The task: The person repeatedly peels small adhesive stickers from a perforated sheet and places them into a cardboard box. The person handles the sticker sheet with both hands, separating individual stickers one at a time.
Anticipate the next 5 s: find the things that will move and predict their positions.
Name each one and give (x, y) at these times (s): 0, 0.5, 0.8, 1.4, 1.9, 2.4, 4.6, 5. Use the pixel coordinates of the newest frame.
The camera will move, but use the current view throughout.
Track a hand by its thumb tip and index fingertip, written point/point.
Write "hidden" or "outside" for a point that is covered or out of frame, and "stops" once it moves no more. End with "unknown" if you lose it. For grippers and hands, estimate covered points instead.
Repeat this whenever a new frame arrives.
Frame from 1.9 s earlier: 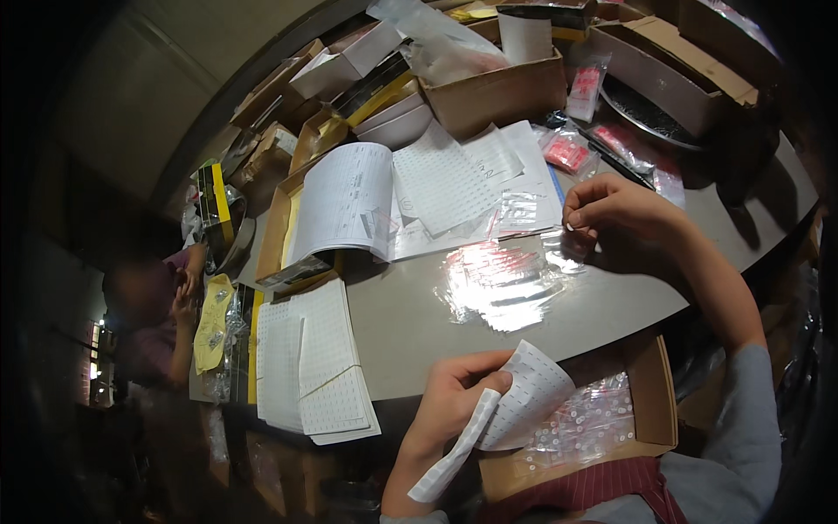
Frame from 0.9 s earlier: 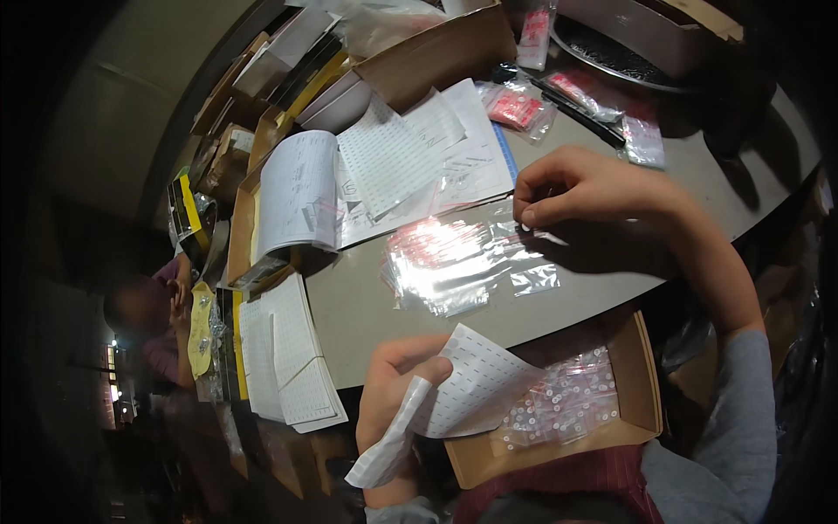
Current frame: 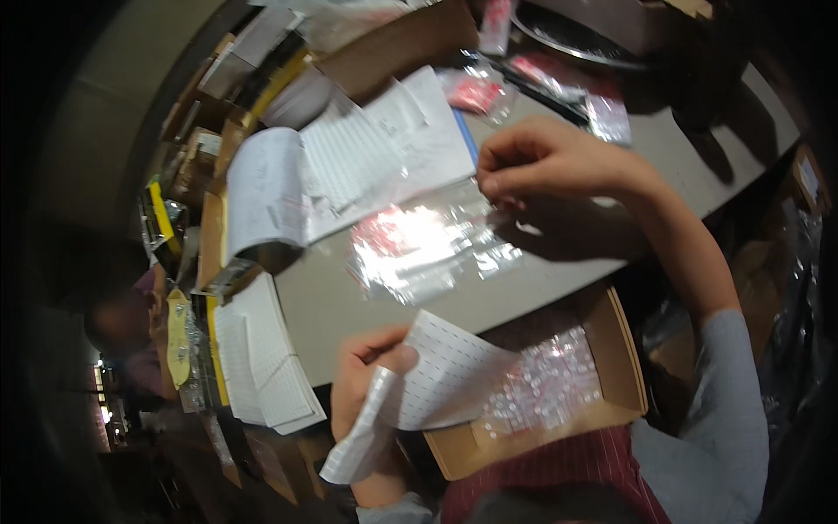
left hand: (406, 355)/(418, 326) (401, 355)/(408, 323) (399, 356)/(408, 325) (405, 358)/(414, 329) (411, 360)/(428, 334) (415, 360)/(436, 337) (414, 357)/(430, 327) (411, 363)/(427, 336)
right hand: (486, 196)/(492, 196) (551, 218)/(549, 223) (544, 219)/(539, 223) (547, 227)/(544, 227) (546, 216)/(546, 204) (521, 215)/(520, 208) (547, 216)/(526, 205) (544, 235)/(537, 230)

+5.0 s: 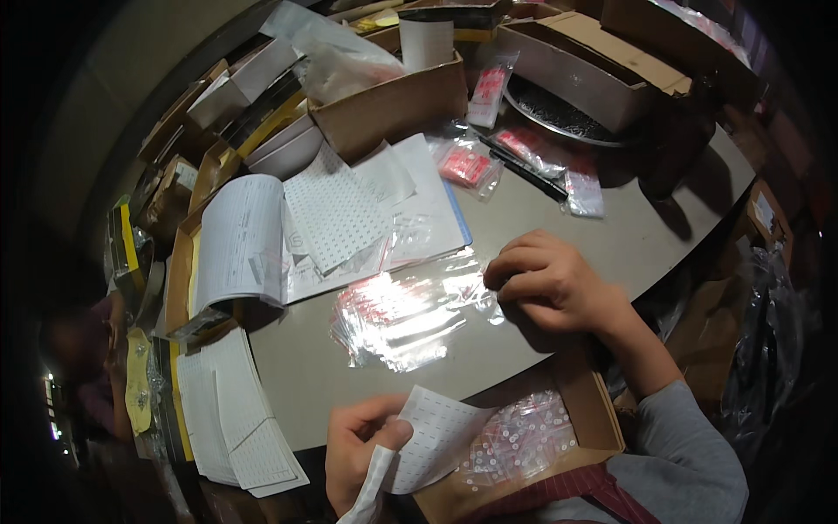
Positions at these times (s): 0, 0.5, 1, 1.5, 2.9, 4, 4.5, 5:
white sticker sheet with dash marks: (436, 436) (437, 439) (443, 430) (433, 438) (526, 432) (382, 468) (374, 468) (371, 465)
partly used H sticker sheet: (372, 487) (373, 481) (374, 490) (349, 484) (475, 494) (498, 491) (488, 490) (485, 491)
small clear zip bag: hidden (475, 282) (475, 282) (475, 282) (515, 349) (519, 359) (505, 343) (507, 349)
small clear zip bag: (486, 296) (486, 296) (486, 296) (524, 305) (523, 295) stops
left hand: (407, 428)/(417, 401) (408, 430)/(416, 404) (407, 415)/(416, 387) (400, 419)/(415, 393) (499, 414)/(504, 358) (494, 422)/(512, 357) (476, 412)/(491, 341) (476, 412)/(494, 342)
right hand: (525, 303)/(519, 298) (523, 287)/(514, 277) (508, 178)/(501, 176) (529, 266)/(513, 268) (546, 359)/(537, 349) (553, 368)/(530, 359) (551, 352)/(534, 338) (534, 349)/(519, 339)

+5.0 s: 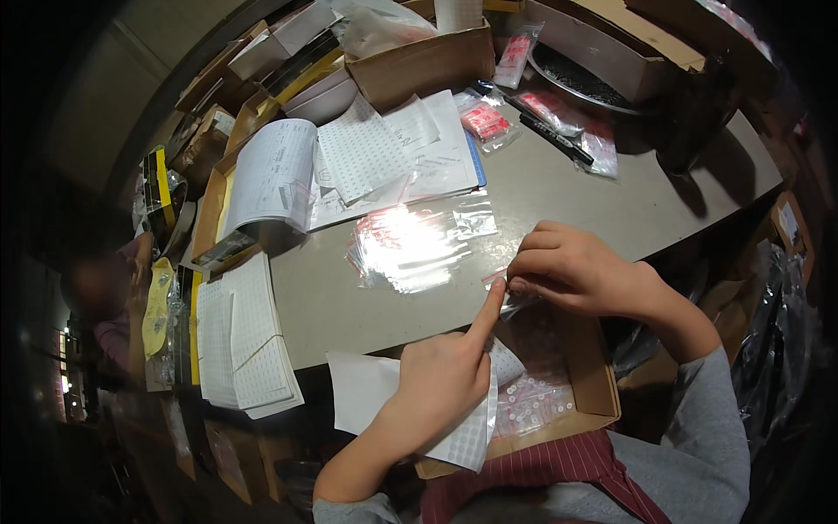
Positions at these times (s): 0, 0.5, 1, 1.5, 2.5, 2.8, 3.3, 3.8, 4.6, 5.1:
white sticker sheet with dash marks: (365, 388) (364, 387) (489, 365) (423, 410) (356, 469) (404, 451) (341, 455) (444, 164) (515, 133) (526, 116)
partly used H sticker sheet: (471, 432) (470, 432) (451, 441) (361, 442) (334, 399) (352, 329) (359, 464) (254, 384) (224, 334) (208, 337)
small clear zip bag: (511, 288) (511, 298) (488, 276) stops
left hand: (475, 350)/(498, 278) (476, 348)/(497, 275) (455, 354)/(447, 280) (304, 313)/(320, 283) (222, 301)/(223, 268) (198, 350)/(214, 316) (335, 440)/(347, 386) (244, 407)/(233, 377) (248, 350)/(231, 326) (273, 279)/(269, 254)
right hand: (537, 293)/(524, 279) (542, 301)/(522, 284) (542, 295)/(513, 257) (502, 317)/(479, 265) (428, 396)/(400, 360) (446, 311)/(425, 292) (442, 402)/(422, 404) (506, 99)/(488, 71) (556, 98)/(548, 81) (565, 90)/(555, 75)

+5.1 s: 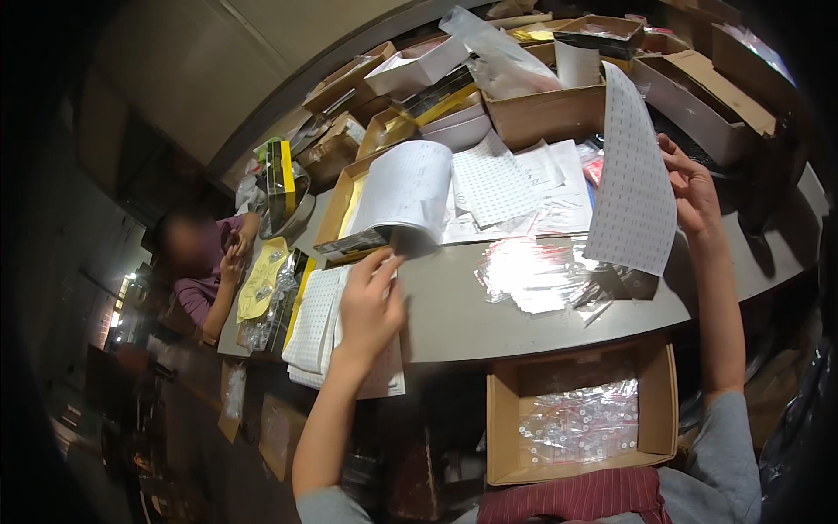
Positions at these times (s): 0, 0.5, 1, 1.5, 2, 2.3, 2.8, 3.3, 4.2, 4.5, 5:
white sticker sheet with dash marks: (634, 177) (614, 187) (613, 180) (618, 168) (579, 272) (535, 314) (588, 190) (648, 215) stops
white sticker sheet with H marks: (494, 183) (494, 183) (483, 182) (453, 128) (426, 319) (636, 450) (375, 479) (548, 513) (527, 346) (533, 378) (570, 384)
left hand: (397, 282)/(399, 259) (482, 235)/(485, 224) (452, 207)/(460, 203) (405, 125)/(409, 118) (250, 489)/(156, 239) (540, 520)/(535, 457) (257, 500)/(289, 487) outside (515, 427)/(518, 379) (536, 435)/(547, 402) (529, 412)/(504, 345)
right hand: (663, 154)/(654, 138) (654, 161)/(647, 145) (658, 158)/(650, 140) (660, 149)/(650, 129) (615, 173)/(574, 204) (614, 221)/(541, 255) (626, 156)/(613, 131) (558, 418)/(528, 416) (601, 366)/(625, 282) (572, 420)/(547, 378) (589, 400)/(577, 332)

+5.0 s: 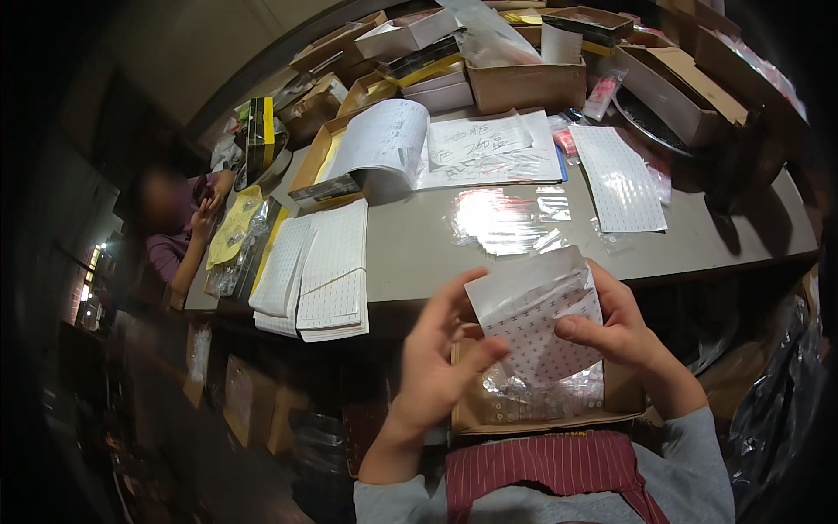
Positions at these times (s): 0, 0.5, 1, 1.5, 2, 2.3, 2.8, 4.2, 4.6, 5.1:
white sticker sheet with H marks: (537, 314) (514, 339) (512, 356) (504, 338) (522, 368) (529, 355) (544, 367) (558, 352) (556, 352) (507, 348)
left hand: (497, 335)/(473, 271) (496, 336)/(481, 285) (487, 337)/(485, 334) (468, 341)/(464, 337) (491, 341)/(489, 330) (490, 328)/(485, 327) (531, 338)/(530, 327) (533, 337)/(535, 327) (528, 338)/(527, 327) (459, 325)/(460, 318)
right hand: (556, 329)/(544, 266) (569, 324)/(556, 297) (564, 321)/(563, 317) (538, 334)/(529, 312) (539, 353)/(529, 330) (565, 320)/(559, 318) (556, 338)/(548, 312) (558, 253)/(562, 252) (561, 267)/(564, 257) (589, 286)/(595, 271)

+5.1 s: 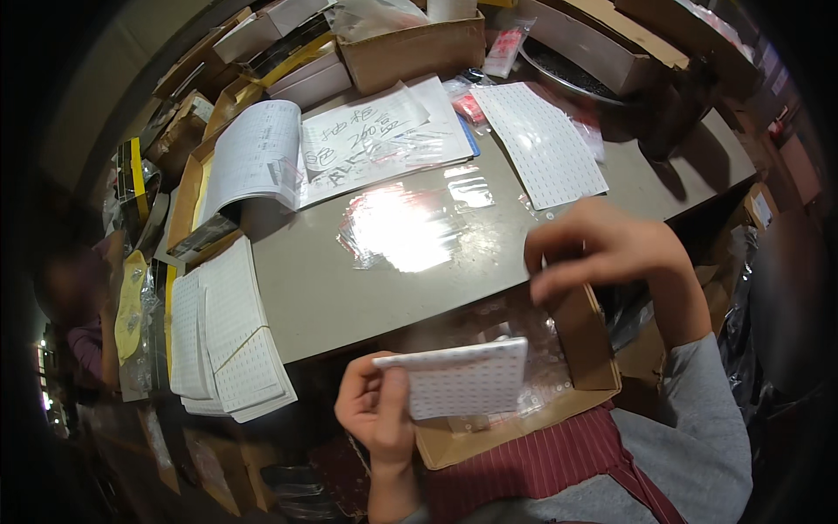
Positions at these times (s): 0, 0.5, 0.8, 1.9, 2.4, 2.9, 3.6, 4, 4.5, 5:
white sticker sheet with dash marks: (538, 144) (540, 144) (529, 143) (533, 295) (503, 327) (537, 310) (525, 325) (528, 347) (523, 345) (505, 328)
white sticker sheet with H marks: (461, 379) (477, 363) (488, 365) (549, 445) (546, 415) (532, 432) (557, 406) (548, 412) (538, 394) (534, 376)
left hand: (397, 368)/(394, 357) (408, 355)/(407, 347) (423, 362)/(416, 350) (506, 418)/(507, 403) (506, 416)/(513, 401) (489, 417)/(498, 396) (527, 385)/(522, 371) (503, 391)/(505, 373) (497, 377)/(501, 364) (498, 357)/(499, 345)
right hand: (544, 285)/(543, 260) (557, 133)/(579, 121) (530, 133)/(559, 110) (599, 312)/(581, 291) (546, 379)/(538, 307) (564, 339)/(552, 256) (552, 337)/(539, 282) (545, 356)/(535, 319) (550, 355)/(539, 329) (535, 323)/(536, 307)

